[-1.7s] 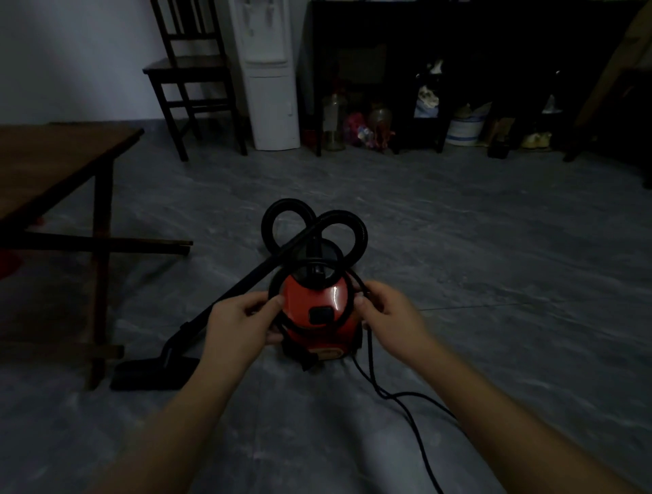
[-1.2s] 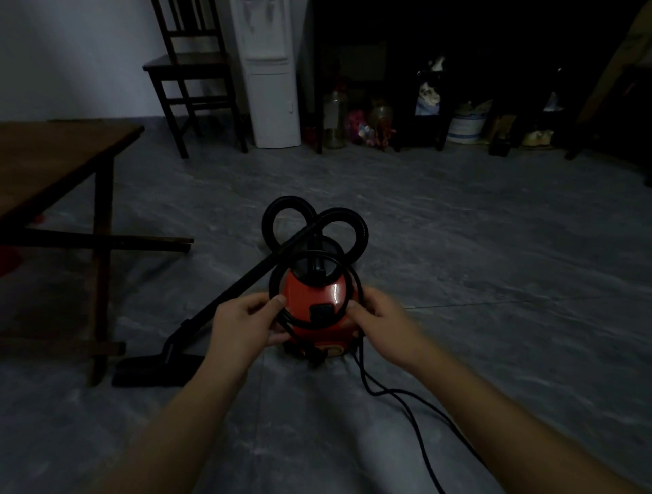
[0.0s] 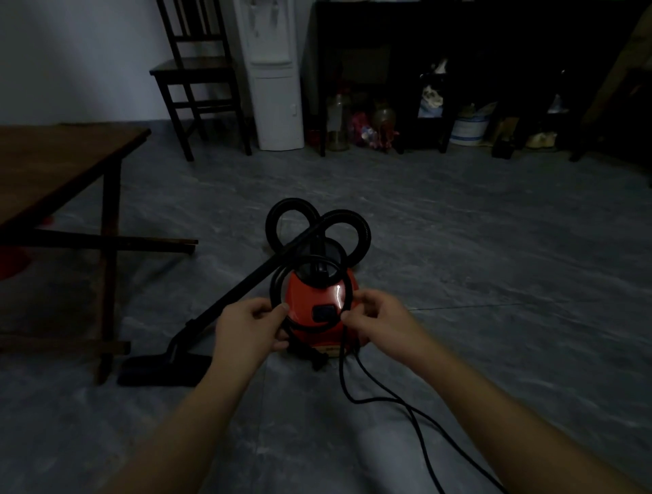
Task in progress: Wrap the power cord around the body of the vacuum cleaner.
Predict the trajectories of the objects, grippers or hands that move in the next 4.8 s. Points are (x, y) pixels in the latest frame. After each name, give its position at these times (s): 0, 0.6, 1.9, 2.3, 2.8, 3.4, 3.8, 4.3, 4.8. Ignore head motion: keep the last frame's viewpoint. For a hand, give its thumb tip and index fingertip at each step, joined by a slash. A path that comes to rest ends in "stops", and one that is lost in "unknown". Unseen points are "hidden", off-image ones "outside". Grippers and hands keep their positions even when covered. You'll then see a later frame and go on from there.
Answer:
black power cord: (340, 319) (343, 323) (350, 367) (346, 342) (332, 306) (334, 305) (340, 322) (345, 331) (347, 331)
left hand: (286, 305)/(285, 315) (294, 309)/(292, 324) (310, 337)/(309, 335) (293, 313)/(298, 317) (273, 282)/(282, 288) (277, 288)/(286, 295) (287, 297)/(293, 304) (292, 306)/(298, 316) (297, 318)/(294, 330)
right hand: (343, 313)/(338, 304) (346, 302)/(343, 301) (346, 324)/(343, 328) (350, 311)/(343, 303) (349, 318)/(348, 326) (343, 327)/(342, 317) (351, 312)/(349, 303) (355, 305)/(354, 302) (359, 303)/(349, 303)

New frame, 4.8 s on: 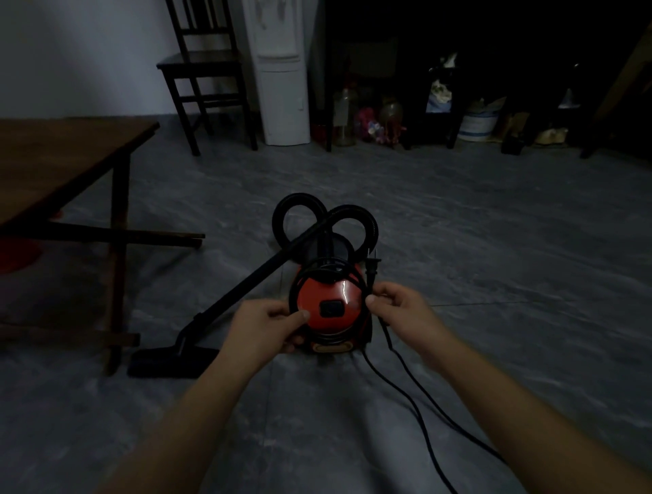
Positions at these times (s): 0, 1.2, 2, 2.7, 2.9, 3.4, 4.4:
black power cord: (357, 326) (384, 377) (390, 400) (367, 359) (372, 363) (381, 365) (374, 371)
left hand: (307, 312)/(304, 324) (331, 332)/(316, 285) (336, 355)/(338, 346) (320, 310)/(321, 303) (322, 314)/(323, 306) (326, 332)/(332, 319) (326, 340)/(332, 321)
right hand: (368, 298)/(359, 298) (357, 311)/(348, 308) (344, 334)/(336, 336) (353, 312)/(347, 294) (359, 306)/(353, 303) (357, 299)/(348, 297) (353, 316)/(340, 313)

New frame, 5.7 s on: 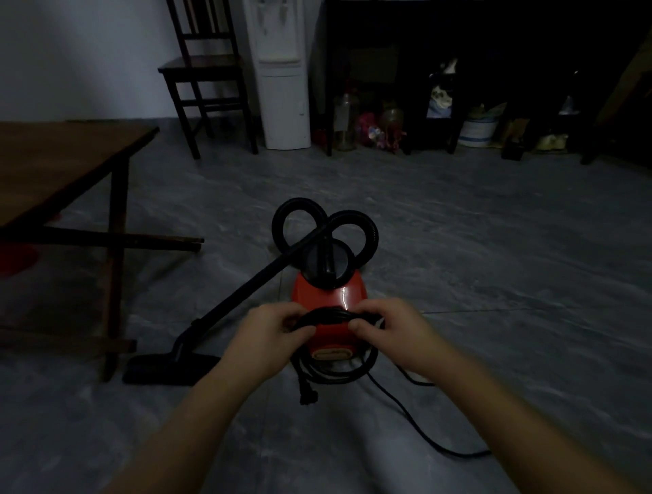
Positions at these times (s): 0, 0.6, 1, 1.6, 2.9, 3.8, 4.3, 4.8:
black power cord: (363, 369) (357, 350) (357, 361) (353, 359) (355, 368) (345, 348) (341, 350) (356, 363)
left hand: (313, 329)/(317, 323) (304, 310)/(307, 311) (303, 318)/(309, 326) (301, 310)/(309, 325) (307, 316)/(303, 319) (292, 315)/(296, 325) (288, 314)/(290, 326) (300, 318)/(308, 322)
right hand: (350, 321)/(340, 320) (363, 306)/(356, 303) (357, 317)/(352, 314) (356, 323)/(351, 311) (352, 322)/(348, 310) (365, 311)/(352, 309) (355, 301)/(344, 308) (354, 315)/(351, 309)

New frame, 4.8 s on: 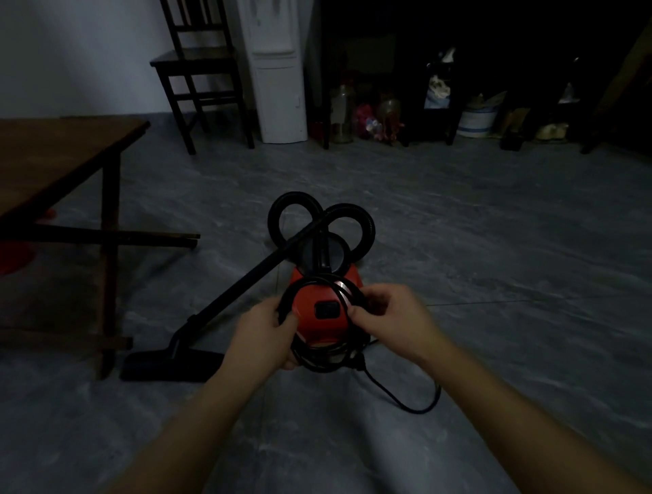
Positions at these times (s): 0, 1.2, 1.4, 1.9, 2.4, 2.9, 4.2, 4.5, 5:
black power cord: (349, 358) (357, 378) (353, 364) (348, 333) (348, 325) (341, 321) (356, 366) (362, 377) (350, 334)
left hand: (293, 312)/(300, 317) (311, 331)/(315, 332) (303, 318)/(311, 315) (288, 291)/(295, 293) (287, 283)/(296, 290) (279, 289)/(290, 294) (307, 328)/(302, 311) (315, 342)/(309, 339) (292, 301)/(296, 299)
right hand: (346, 308)/(344, 303) (349, 314)/(337, 311) (359, 306)/(345, 302) (360, 297)/(350, 289) (361, 317)/(355, 311) (354, 305)/(355, 301) (358, 319)/(347, 308) (359, 321)/(343, 309) (360, 293)/(349, 292)

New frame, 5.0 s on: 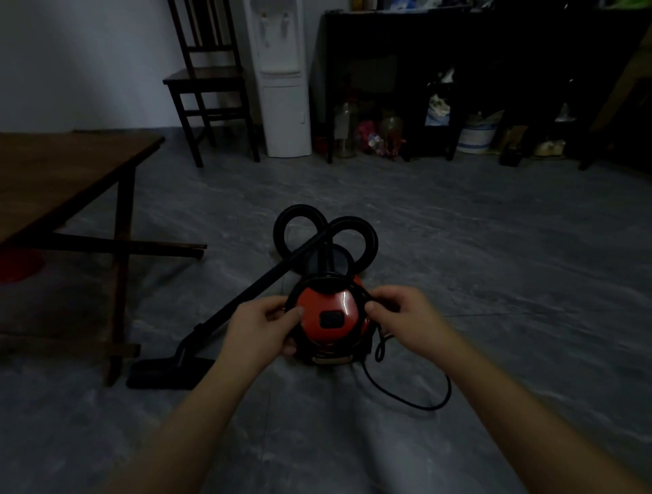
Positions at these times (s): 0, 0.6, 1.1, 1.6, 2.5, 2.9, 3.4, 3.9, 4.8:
black power cord: (356, 341) (358, 336) (355, 338) (361, 363) (361, 361) (358, 361) (363, 363) (363, 360) (356, 350)
left hand: (301, 309)/(305, 307) (310, 309)/(316, 307) (302, 307)/(308, 306) (316, 322)/(321, 324) (316, 334)/(315, 321) (312, 332)/(311, 302) (318, 328)/(316, 311) (309, 322)/(310, 304) (306, 332)/(310, 310)
right hand: (366, 302)/(355, 300) (368, 309)/(374, 315) (360, 315)/(358, 329) (362, 323)/(363, 313) (364, 317)/(360, 311) (360, 323)/(353, 312) (366, 321)/(354, 312) (361, 309)/(350, 307) (365, 322)/(364, 303)

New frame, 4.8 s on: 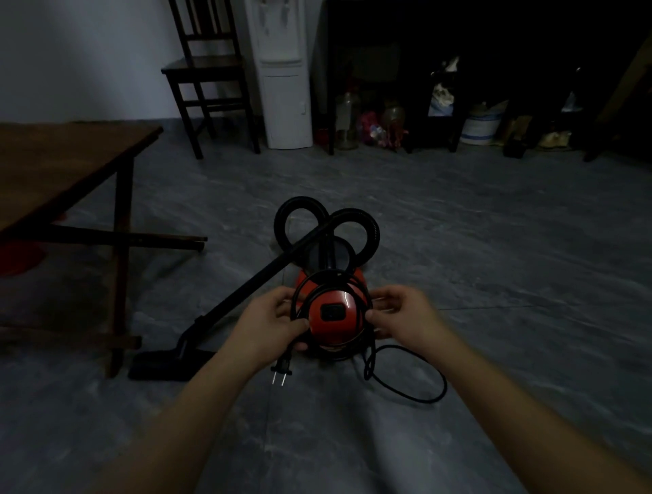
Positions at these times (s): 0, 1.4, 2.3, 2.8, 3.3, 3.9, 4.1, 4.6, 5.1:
black power cord: (358, 343) (360, 342) (367, 367) (360, 338) (361, 360) (348, 324) (342, 323) (346, 322) (357, 338)
left hand: (306, 325)/(310, 303) (302, 301)/(308, 305) (317, 322)/(322, 321) (306, 308)/(312, 298) (309, 318)/(317, 314) (295, 295)/(302, 299) (293, 295)/(298, 298) (296, 298)/(302, 301) (317, 306)/(320, 303)
right hand: (367, 315)/(366, 296) (361, 308)/(356, 298) (367, 314)/(358, 307) (364, 306)/(364, 294) (361, 318)/(357, 317) (363, 314)/(356, 298) (363, 318)/(357, 306) (364, 312)/(352, 308) (359, 303)/(353, 298)

